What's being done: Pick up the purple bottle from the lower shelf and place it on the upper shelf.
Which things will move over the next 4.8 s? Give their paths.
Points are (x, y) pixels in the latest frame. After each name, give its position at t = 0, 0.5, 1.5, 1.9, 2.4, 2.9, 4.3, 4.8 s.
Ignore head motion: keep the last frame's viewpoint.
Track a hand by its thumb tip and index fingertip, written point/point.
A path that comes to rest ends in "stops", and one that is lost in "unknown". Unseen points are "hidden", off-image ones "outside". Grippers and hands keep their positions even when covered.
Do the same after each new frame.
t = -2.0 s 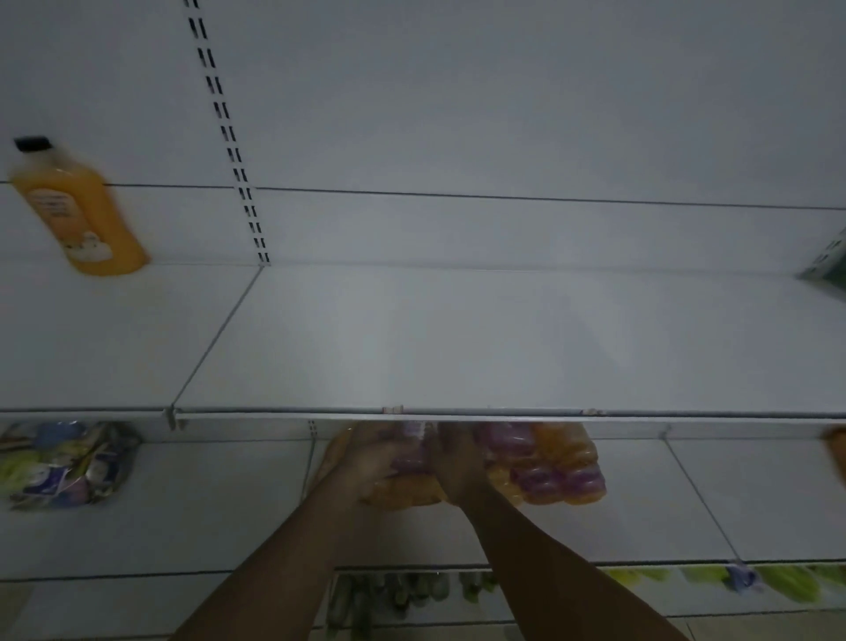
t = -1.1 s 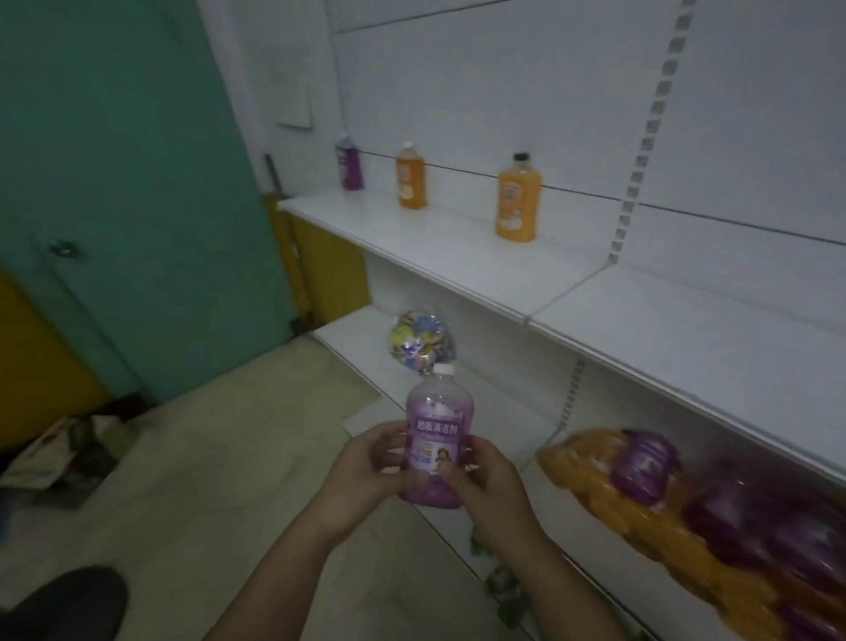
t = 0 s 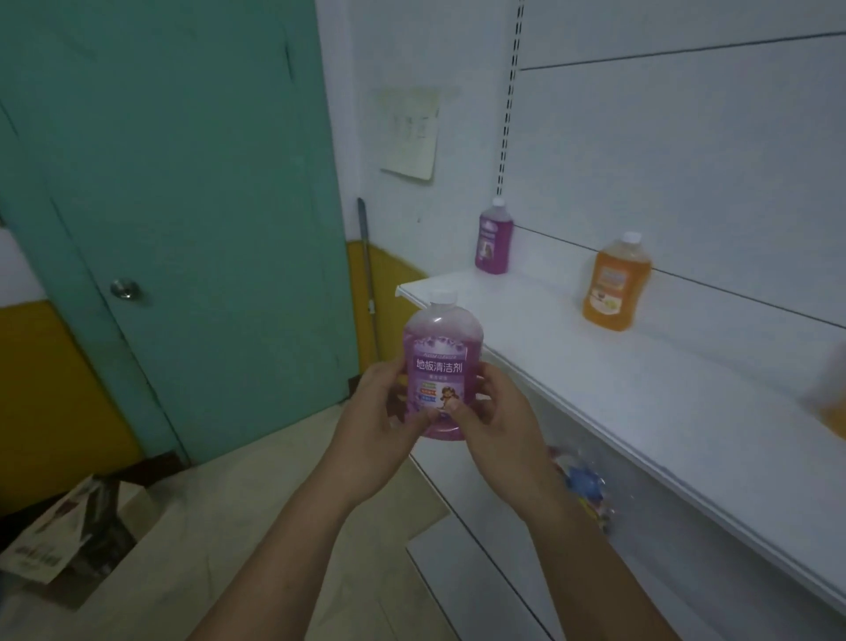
purple floor cleaner bottle: (443, 367) (496, 276) (530, 253) (521, 245) stops
left hand: (438, 408)/(428, 353) (490, 279)/(482, 246) (503, 271)/(514, 250) (502, 260)/(507, 245) (512, 394)/(573, 332) outside unknown
right hand: (452, 398)/(458, 365) (487, 296)/(504, 286) (517, 265)/(532, 259) (507, 251)/(542, 245) (538, 403)/(640, 392) outside unknown

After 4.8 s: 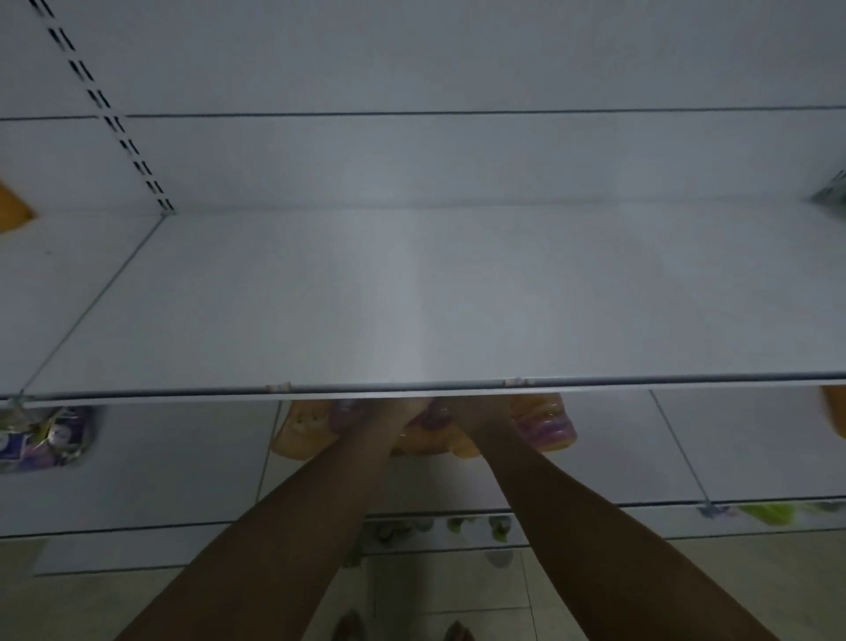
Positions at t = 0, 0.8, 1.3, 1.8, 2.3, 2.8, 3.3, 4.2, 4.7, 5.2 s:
purple floor cleaner bottle: hidden (196, 523) outside outside outside outside outside outside stops

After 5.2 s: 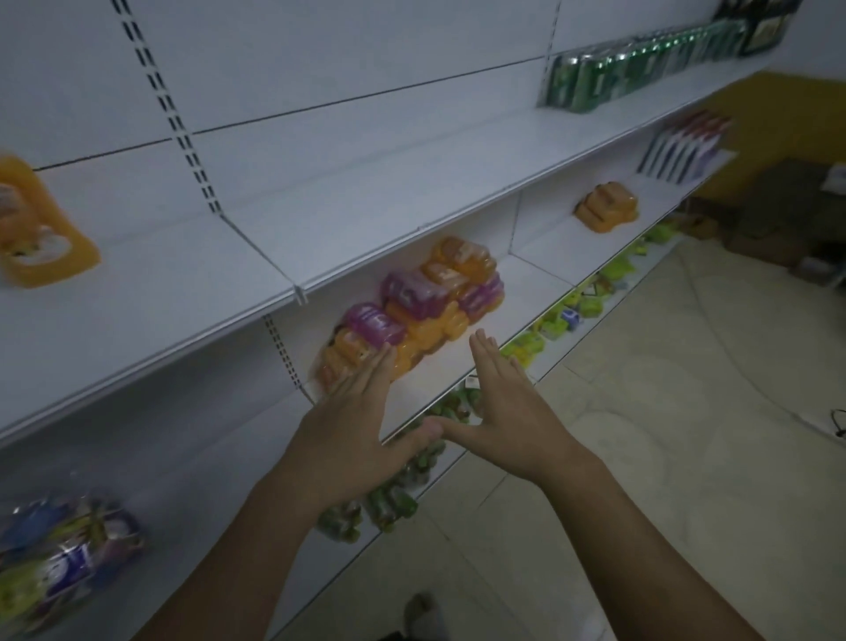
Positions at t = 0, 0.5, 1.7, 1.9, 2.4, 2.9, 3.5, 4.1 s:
purple floor cleaner bottle: (412, 293) (412, 293) (415, 298) (420, 303) (342, 397) outside hidden outside
left hand: (441, 421)/(393, 337) (436, 315)/(404, 291) (423, 295)/(419, 299) (425, 300)/(420, 301) (368, 404)/(336, 402) outside unknown
right hand: (422, 421)/(474, 326) (432, 307)/(449, 264) (430, 279)/(441, 291) (448, 298)/(445, 303) (397, 389)/(377, 381) (59, 636)/outside unknown

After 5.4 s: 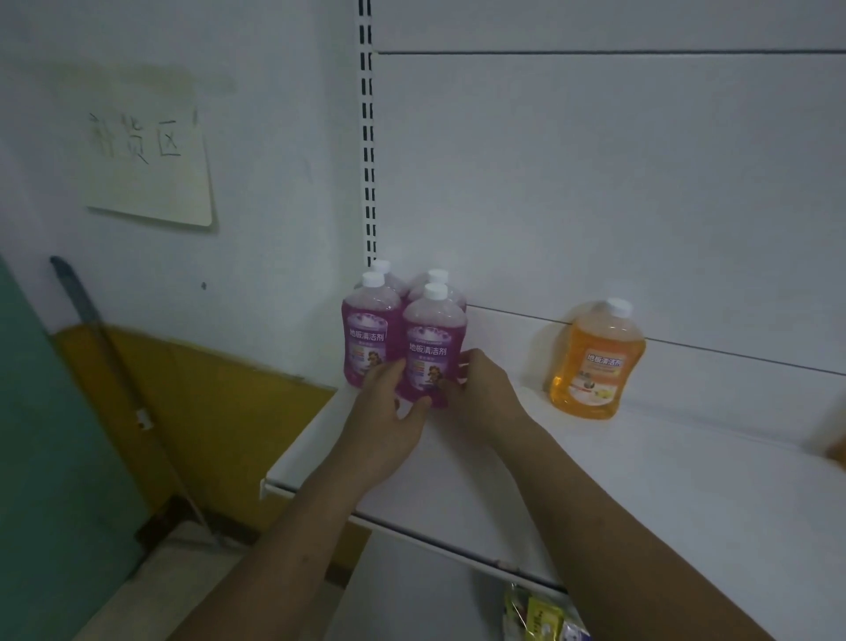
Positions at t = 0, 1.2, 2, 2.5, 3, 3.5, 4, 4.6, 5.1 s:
left hand: (429, 394)/(423, 357) outside unknown
right hand: (445, 384)/(459, 369) outside unknown

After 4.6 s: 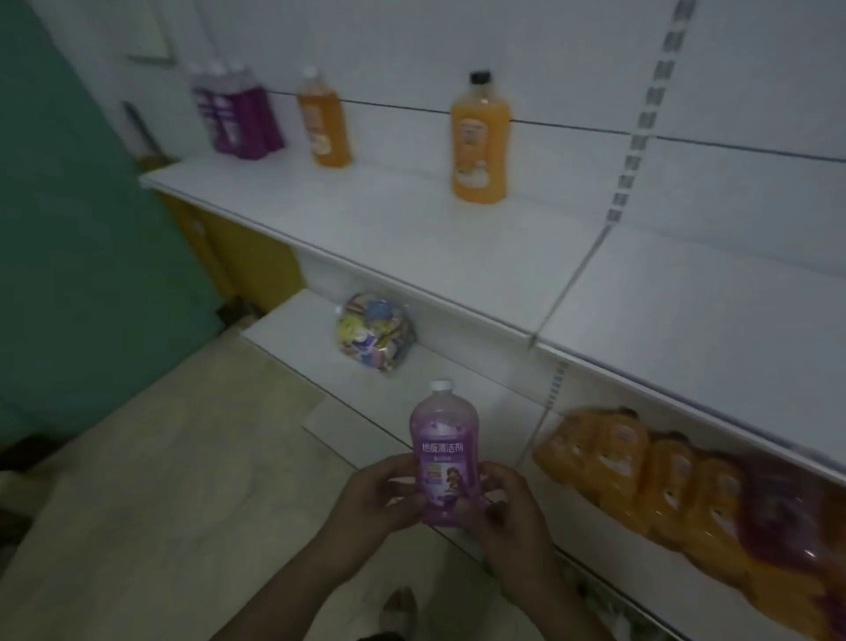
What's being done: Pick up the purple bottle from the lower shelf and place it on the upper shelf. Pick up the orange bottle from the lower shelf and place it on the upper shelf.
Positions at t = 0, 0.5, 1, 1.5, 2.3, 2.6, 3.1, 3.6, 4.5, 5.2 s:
purple floor cleaner bottle: (446, 453) (213, 325) (108, 216) (205, 138) (286, 127) (287, 121) (281, 117) stops
left hand: (431, 498)/(430, 465) (160, 365)/(151, 327) (44, 246)/(29, 208) (149, 141)/(145, 117) (237, 145)/(247, 126) (242, 147)/(257, 130) (239, 146)/(252, 128) (207, 141)/(214, 97) (219, 400)/(340, 309) outside/(728, 579)
right hand: (456, 503)/(472, 473) (193, 359)/(206, 324) (61, 238)/(75, 209) (174, 152)/(184, 131) (263, 140)/(275, 132) (274, 139)/(280, 137) (272, 144)/(281, 144) (203, 120)/(234, 110) (243, 423)/(341, 474) outside

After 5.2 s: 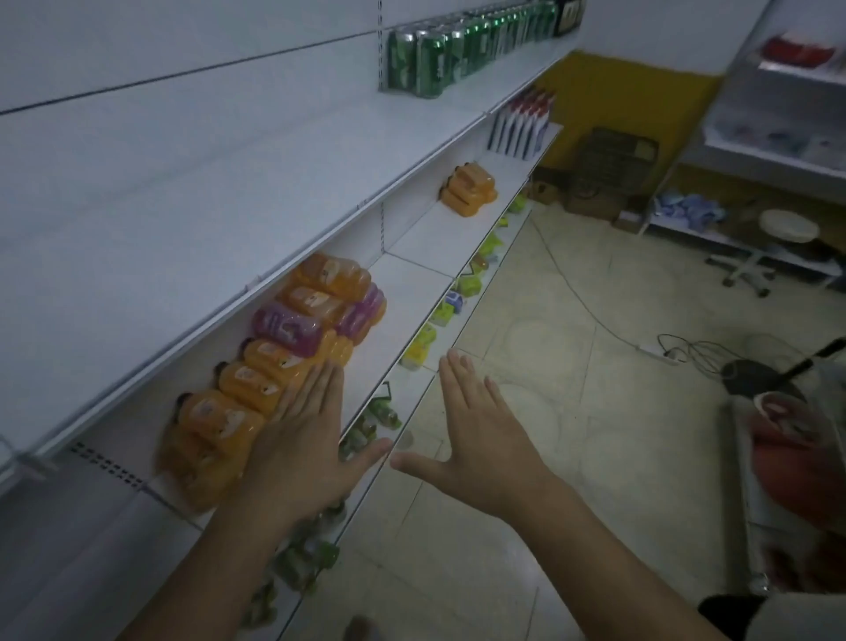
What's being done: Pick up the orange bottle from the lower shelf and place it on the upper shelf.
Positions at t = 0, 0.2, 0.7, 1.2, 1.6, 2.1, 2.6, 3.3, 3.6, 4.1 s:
purple floor cleaner bottle: (290, 326) (290, 326) (299, 332) (285, 356) (288, 348) (225, 474) outside hidden hidden hidden
left hand: (391, 434)/(333, 352) (380, 378)/(330, 323) (300, 320)/(308, 331) (297, 331)/(303, 329) (300, 328)/(296, 323) (270, 462)/(249, 458) unknown
right hand: (390, 456)/(445, 349) (366, 391)/(406, 312) (297, 316)/(309, 310) (288, 332)/(296, 327) (300, 329)/(304, 330) (283, 441)/(265, 432) outside unknown

